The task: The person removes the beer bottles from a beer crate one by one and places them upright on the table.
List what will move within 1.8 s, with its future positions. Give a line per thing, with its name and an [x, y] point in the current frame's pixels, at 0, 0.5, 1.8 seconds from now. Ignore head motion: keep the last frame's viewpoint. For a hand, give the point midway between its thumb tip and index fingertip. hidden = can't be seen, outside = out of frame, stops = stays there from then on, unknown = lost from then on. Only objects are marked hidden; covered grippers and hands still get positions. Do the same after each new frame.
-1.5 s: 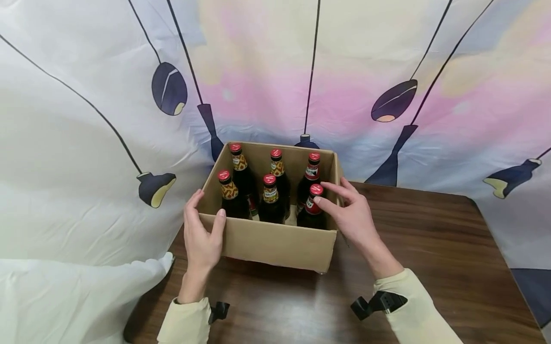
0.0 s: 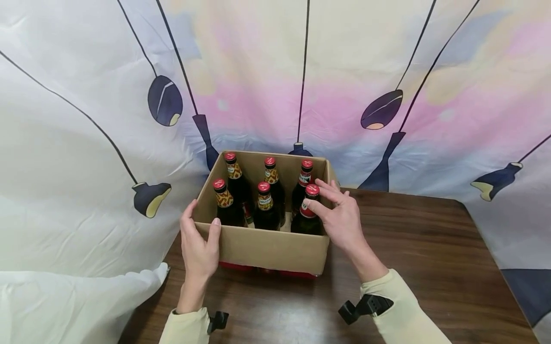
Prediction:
green beer bottle with red neck label: [307, 211] [310, 205] [335, 148]
right hand: [301, 193] [305, 181] [340, 81]

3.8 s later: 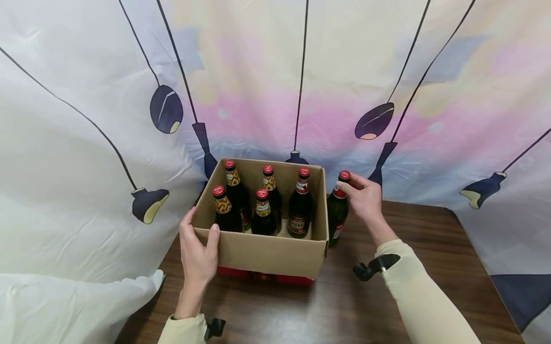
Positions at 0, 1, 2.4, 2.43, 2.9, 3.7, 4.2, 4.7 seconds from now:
green beer bottle with red neck label: [337, 210] [335, 206] hidden hidden [329, 203] stops
right hand: [335, 178] [328, 182] [296, 171] [293, 173] [265, 190] [252, 198] [253, 193] [260, 182]

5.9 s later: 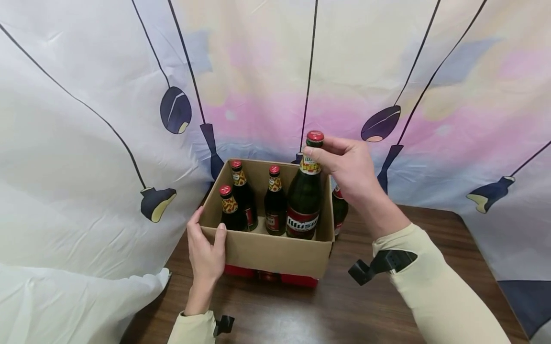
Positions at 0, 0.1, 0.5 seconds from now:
green beer bottle with yellow neck label: [305, 193] [309, 188] [329, 163]
right hand: [301, 143] [307, 135] [334, 100]

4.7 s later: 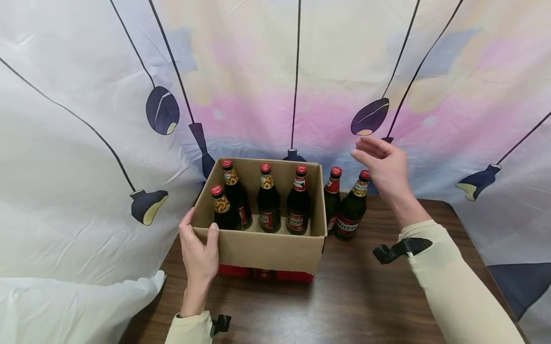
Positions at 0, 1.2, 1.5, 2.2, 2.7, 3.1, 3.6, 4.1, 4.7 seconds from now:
green beer bottle with yellow neck label: [224, 210] [224, 210] [224, 210] [224, 211] [225, 210] [231, 207] [260, 204] [283, 199] [300, 184]
right hand: [349, 143] [234, 180] [222, 187] [208, 199] [207, 197] [215, 187] [247, 176] [270, 164] [292, 132]

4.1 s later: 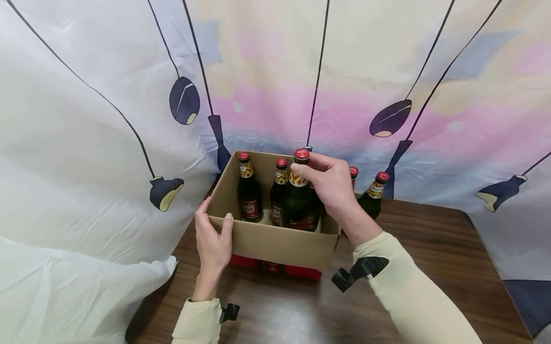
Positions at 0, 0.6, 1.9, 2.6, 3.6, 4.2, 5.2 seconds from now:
green beer bottle with yellow neck label: [299, 194] [320, 179] [405, 163] [397, 217] [397, 221] [396, 215] [401, 212]
right hand: [288, 159] [313, 128] [404, 96] [402, 176] [404, 187] [404, 183] [403, 182]

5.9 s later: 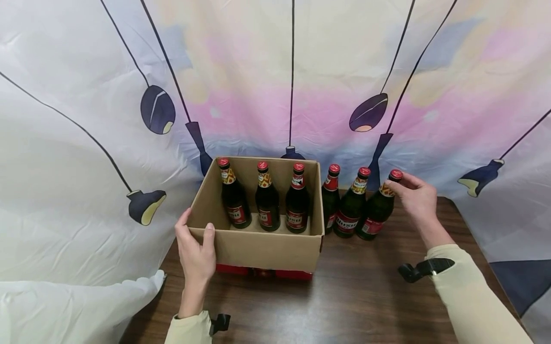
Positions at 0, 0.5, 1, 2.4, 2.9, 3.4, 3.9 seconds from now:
right hand: [386, 176] [394, 158] [345, 153] [281, 177] [276, 176] [280, 166] [282, 155]

